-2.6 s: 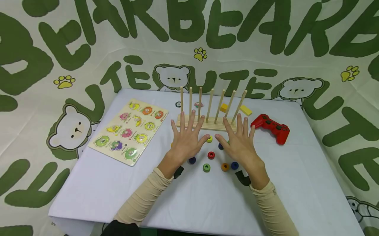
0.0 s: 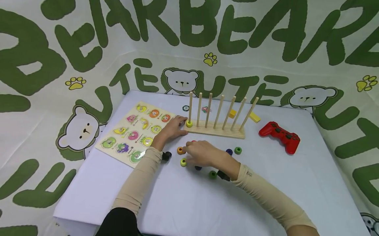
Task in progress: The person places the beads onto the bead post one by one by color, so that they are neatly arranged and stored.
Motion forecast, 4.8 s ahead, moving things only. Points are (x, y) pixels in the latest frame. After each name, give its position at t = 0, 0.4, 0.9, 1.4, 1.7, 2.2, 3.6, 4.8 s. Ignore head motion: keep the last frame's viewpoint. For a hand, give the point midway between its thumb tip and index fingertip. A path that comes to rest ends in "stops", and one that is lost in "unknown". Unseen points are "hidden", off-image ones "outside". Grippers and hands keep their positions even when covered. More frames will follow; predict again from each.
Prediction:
yellow bead: (183, 162) (183, 161) (195, 104) (191, 92) (191, 95) (188, 121) stops
red bead: (193, 144) (193, 144) (193, 144) (193, 144) (193, 144) (193, 144) (202, 93) (196, 124)
right hand: (181, 156) (179, 162) (189, 106) (185, 92) (186, 94) (187, 126) (196, 95) (212, 161)

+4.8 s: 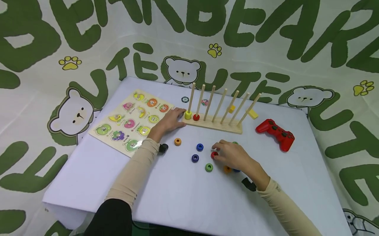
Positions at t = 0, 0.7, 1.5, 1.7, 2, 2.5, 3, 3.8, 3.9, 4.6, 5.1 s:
red bead: (214, 155) (211, 105) (205, 85) (204, 86) (197, 115) stops
dark purple bead: (226, 147) (226, 147) (226, 147) (226, 147) (226, 147) (225, 145) (220, 137) (215, 85) (215, 85) (204, 119) (204, 119)
right hand: (211, 155) (207, 108) (199, 84) (199, 84) (212, 89) (223, 145) (217, 138) (211, 84) (211, 83) (209, 99) (192, 161)

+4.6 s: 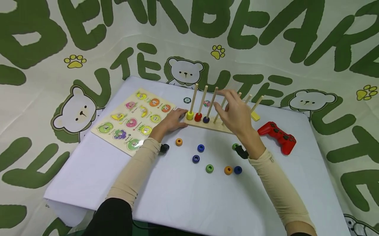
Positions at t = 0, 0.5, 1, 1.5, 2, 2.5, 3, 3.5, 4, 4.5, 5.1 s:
dark purple bead: (196, 159) (196, 159) (200, 145) (218, 91) (217, 87) (207, 117) stops
green bead: (210, 168) (210, 168) (210, 168) (210, 168) (210, 168) (210, 168) (210, 168) (209, 160) (230, 95) (229, 91) (217, 122)
right hand: (212, 99) (194, 162) (197, 146) (215, 92) (214, 86) (214, 89) (206, 159) (205, 162) (227, 96) (226, 90) (236, 100)

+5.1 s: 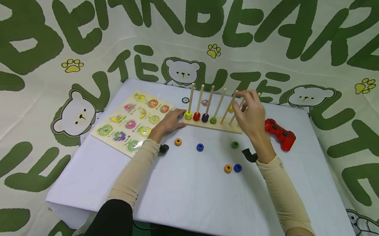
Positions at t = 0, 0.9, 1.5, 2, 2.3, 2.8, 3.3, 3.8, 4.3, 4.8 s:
green bead: (235, 145) (233, 134) (226, 91) (225, 89) (224, 92) (220, 105) (215, 118) stops
orange bead: (178, 142) (178, 142) (178, 142) (178, 142) (178, 142) (178, 142) (179, 142) (190, 138) (238, 93) (237, 91)
right hand: (232, 98) (229, 135) (225, 91) (223, 89) (222, 91) (201, 121) (175, 144) (187, 139) (236, 94) (236, 91)

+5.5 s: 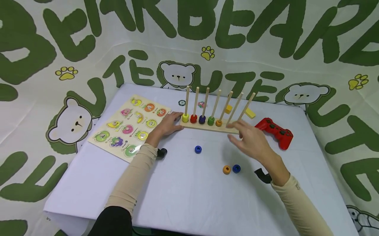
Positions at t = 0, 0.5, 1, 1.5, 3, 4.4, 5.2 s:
orange bead: (227, 170) (226, 168) (230, 123) (231, 91) (220, 120) stops
blue bead: (198, 149) (198, 149) (198, 149) (198, 149) (198, 149) (241, 95) (228, 124)
right hand: (225, 132) (223, 172) (226, 124) (229, 91) (194, 152) (239, 94) (239, 141)

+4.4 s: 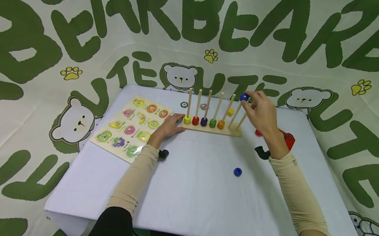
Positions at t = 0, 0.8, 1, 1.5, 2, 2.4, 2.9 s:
blue bead: (244, 98) (230, 127) stops
blue bead: (237, 172) (237, 172) (237, 172) (237, 168) (243, 128) (246, 97) (245, 96)
right hand: (242, 97) (241, 144) (237, 169) (234, 171) (240, 130) (245, 97) (244, 96)

